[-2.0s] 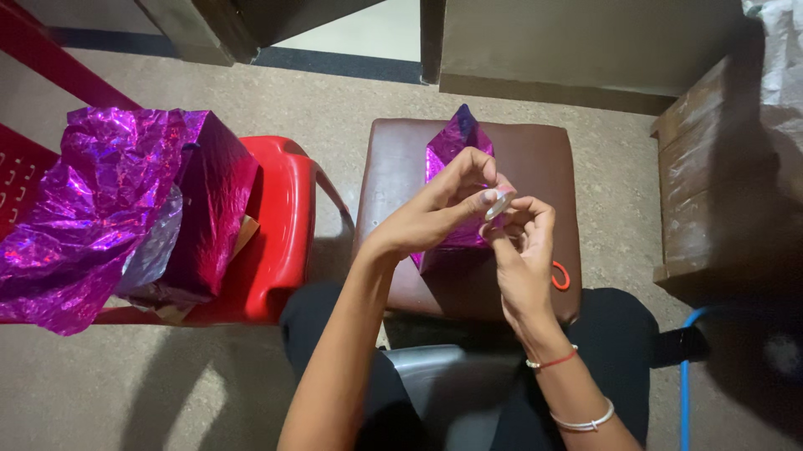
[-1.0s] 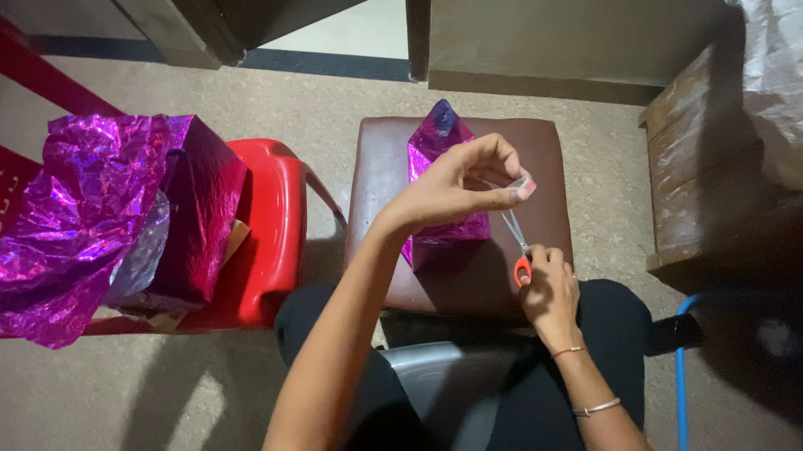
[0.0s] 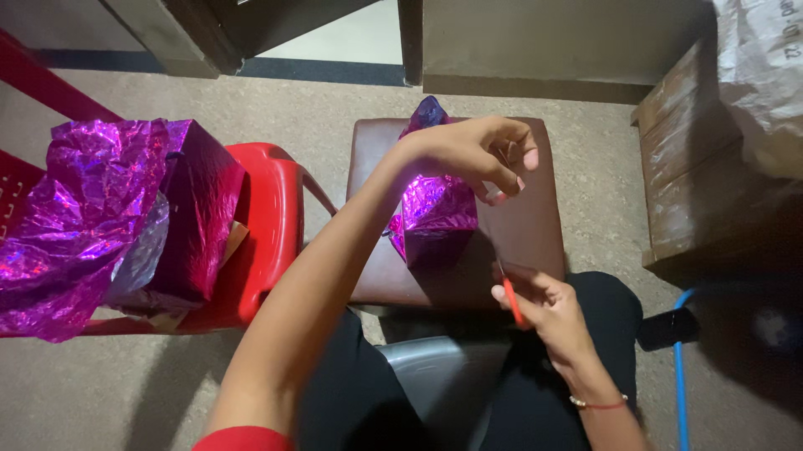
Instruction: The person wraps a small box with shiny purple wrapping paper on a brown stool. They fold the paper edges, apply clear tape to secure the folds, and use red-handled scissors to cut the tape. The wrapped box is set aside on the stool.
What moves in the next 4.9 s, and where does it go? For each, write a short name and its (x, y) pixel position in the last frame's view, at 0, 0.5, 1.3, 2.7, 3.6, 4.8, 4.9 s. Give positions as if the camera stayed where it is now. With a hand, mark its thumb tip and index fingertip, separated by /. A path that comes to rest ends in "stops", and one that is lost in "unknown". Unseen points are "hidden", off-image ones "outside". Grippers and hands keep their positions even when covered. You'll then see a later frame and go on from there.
roll of clear tape: (509, 183) (518, 188) (513, 196) (514, 206) (519, 197) (524, 193) (523, 193)
red-handled scissors: (507, 286) (515, 301) (499, 276) (497, 266) (500, 264) (509, 271) (506, 271)
left hand: (514, 192)/(527, 168) (517, 201)/(535, 175) (501, 211)/(539, 185) (502, 223)/(547, 203) (508, 216)/(552, 192) (506, 211)/(556, 188) (511, 212)/(561, 189)
right hand: (498, 293)/(497, 272) (501, 307)/(506, 282) (488, 282)/(491, 261) (484, 272)/(492, 262) (491, 269)/(499, 259) (498, 275)/(504, 259) (495, 274)/(501, 259)

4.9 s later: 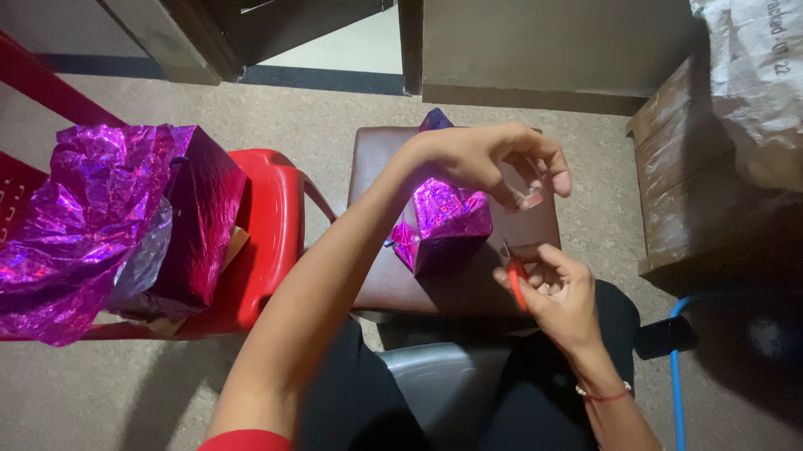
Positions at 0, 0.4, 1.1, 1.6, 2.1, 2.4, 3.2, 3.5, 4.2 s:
small box wrapped in purple foil: (450, 213) (450, 213) (450, 213) (450, 213) (448, 194) (441, 195) (446, 214) (437, 207) (445, 204)
roll of clear tape: (529, 195) (530, 180) (442, 275) (446, 281) (439, 323) (453, 295) (402, 269) (425, 293) (470, 285)
red-handled scissors: (513, 272) (524, 248) (503, 239) (504, 242) (504, 254) stops
left hand: (517, 215)/(566, 192) (518, 198)/(560, 163) (441, 297)/(467, 245) (459, 292)/(473, 254) (435, 341)/(418, 275) (455, 310)/(417, 269) (395, 285)/(379, 227) (422, 309)/(406, 249) (482, 298)/(454, 204)
right hand: (500, 276)/(505, 261) (515, 259)/(528, 244) (490, 226)/(486, 203) (489, 226)/(487, 218) (489, 158)/(468, 126) (479, 163)/(457, 145) (475, 219)/(490, 154) (450, 220)/(498, 138) (504, 204)/(500, 188)

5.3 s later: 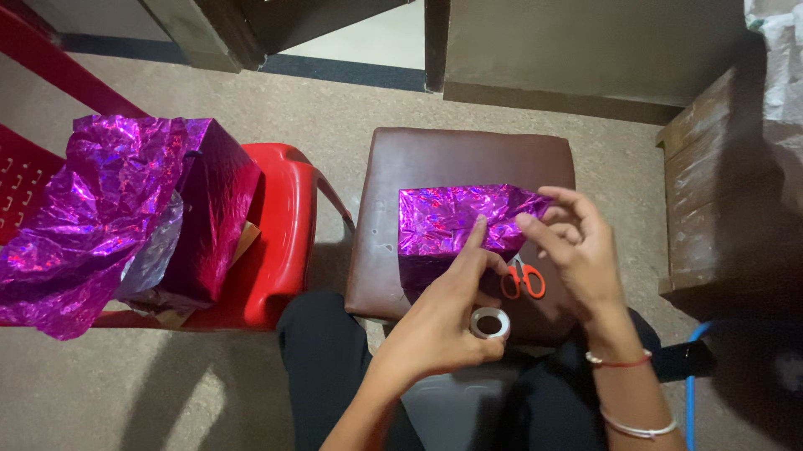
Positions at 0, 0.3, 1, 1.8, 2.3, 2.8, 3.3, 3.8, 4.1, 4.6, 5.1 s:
small box wrapped in purple foil: (459, 228) (458, 229) (453, 227) (447, 225) (443, 234) (448, 229) (448, 229) (448, 225) stops
roll of clear tape: (489, 324) (488, 324) (489, 320) (457, 307) (408, 318) (491, 385) (441, 352) (445, 345) (409, 336) (396, 261) (414, 282)
left hand: (496, 342)/(479, 215) (497, 337)/(507, 274) (495, 341)/(501, 286) (462, 326)/(470, 268) (416, 335)/(408, 278) (495, 411)/(489, 275) (451, 372)/(458, 317) (452, 367)/(458, 316) (410, 361)/(415, 303) (396, 280)/(438, 198) (408, 296)/(438, 238)
right hand: (524, 218)/(538, 192) (492, 209)/(512, 206) (505, 208)/(514, 204) (499, 207)/(505, 195) (493, 214)/(492, 197) (467, 185)/(451, 169) (466, 199)/(451, 176) (451, 222)/(447, 190) (411, 262)/(456, 194) (426, 257)/(458, 195) (461, 263)/(455, 206)

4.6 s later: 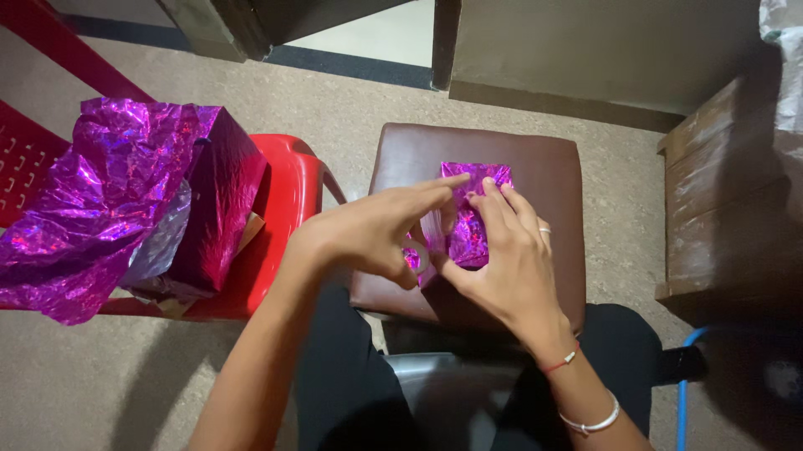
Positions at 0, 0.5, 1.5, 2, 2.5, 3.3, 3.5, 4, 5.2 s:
small box wrapped in purple foil: (470, 225) (472, 225) (477, 222) (479, 219) (479, 221) (480, 221) (487, 219) (483, 217) (472, 209)
roll of clear tape: (413, 258) (429, 280) (435, 270) (438, 263) (442, 277) (444, 288) (455, 285) (455, 273) (510, 230)
left hand: (412, 277)/(458, 196) (422, 294)/(455, 237) (431, 293)/(470, 214) (426, 285)/(475, 181) (436, 292)/(481, 191) (446, 301)/(470, 207) (459, 293)/(477, 201) (455, 273)/(471, 195) (475, 245)/(481, 215)
right hand: (442, 256)/(476, 193) (478, 262)/(475, 205) (462, 273)/(480, 211) (476, 239)/(485, 195) (485, 221)/(483, 192) (512, 259)/(506, 236) (485, 295)/(485, 262) (465, 285)/(445, 244) (505, 230)/(505, 207)

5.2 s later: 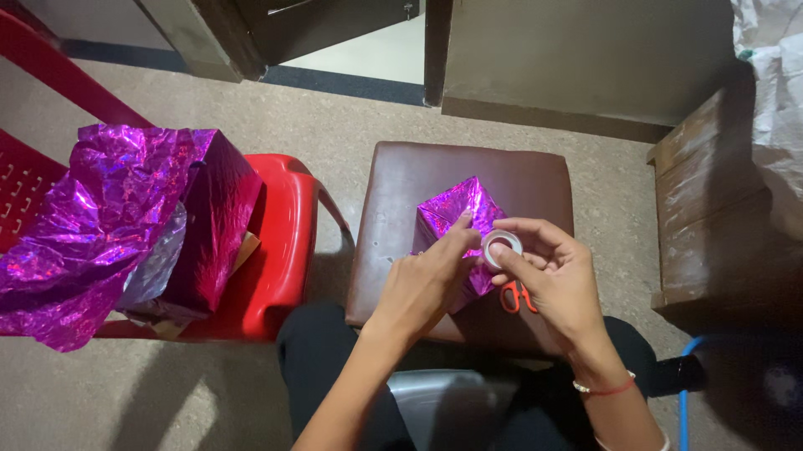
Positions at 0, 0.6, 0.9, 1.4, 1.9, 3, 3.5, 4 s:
small box wrapped in purple foil: (464, 228) (465, 228) (464, 224) (463, 226) (464, 227) (467, 241) (457, 253) (462, 253)
roll of clear tape: (502, 248) (502, 264) (483, 283) (507, 251) (517, 254) (508, 244) (508, 254) (510, 244)
left hand: (468, 263)/(473, 234) (455, 253)/(468, 226) (462, 259)/(471, 220) (458, 256)/(469, 220) (475, 251)/(464, 214) (428, 249)/(495, 170) (444, 269)/(453, 194) (452, 245)/(463, 221)
right hand: (497, 249)/(496, 226) (498, 266)/(487, 245) (477, 267)/(484, 262) (471, 261)/(482, 248) (487, 247)/(491, 242) (480, 242)/(472, 226) (487, 263)/(467, 238) (487, 249)/(486, 227)

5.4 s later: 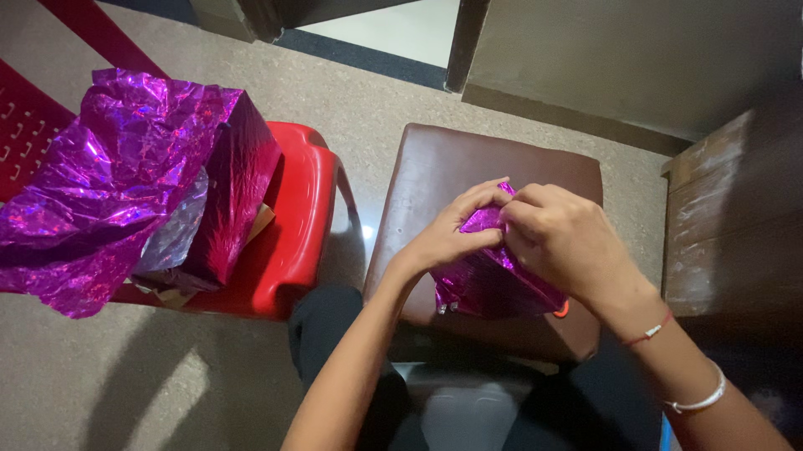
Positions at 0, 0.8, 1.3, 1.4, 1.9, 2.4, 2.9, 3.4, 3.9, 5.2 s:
roll of clear tape: hidden hidden (558, 234) (562, 239) (544, 216) (534, 225) (527, 225) (527, 225) (527, 226) (562, 250)
left hand: (501, 238)/(513, 205) (497, 231)/(513, 209) (501, 232)/(517, 210) (500, 232)/(516, 212) (503, 233)/(517, 206) (502, 233)/(517, 202) (499, 227)/(517, 209) (509, 232)/(510, 184) (501, 232)/(510, 193) (488, 224)/(512, 221)
right hand: (511, 233)/(507, 216) (521, 244)/(504, 215) (540, 258)/(540, 218) (548, 258)/(539, 218) (540, 229)/(531, 201) (524, 236)/(515, 208) (519, 236)/(525, 188) (518, 235)/(533, 191) (519, 236)/(533, 194) (557, 263)/(563, 213)

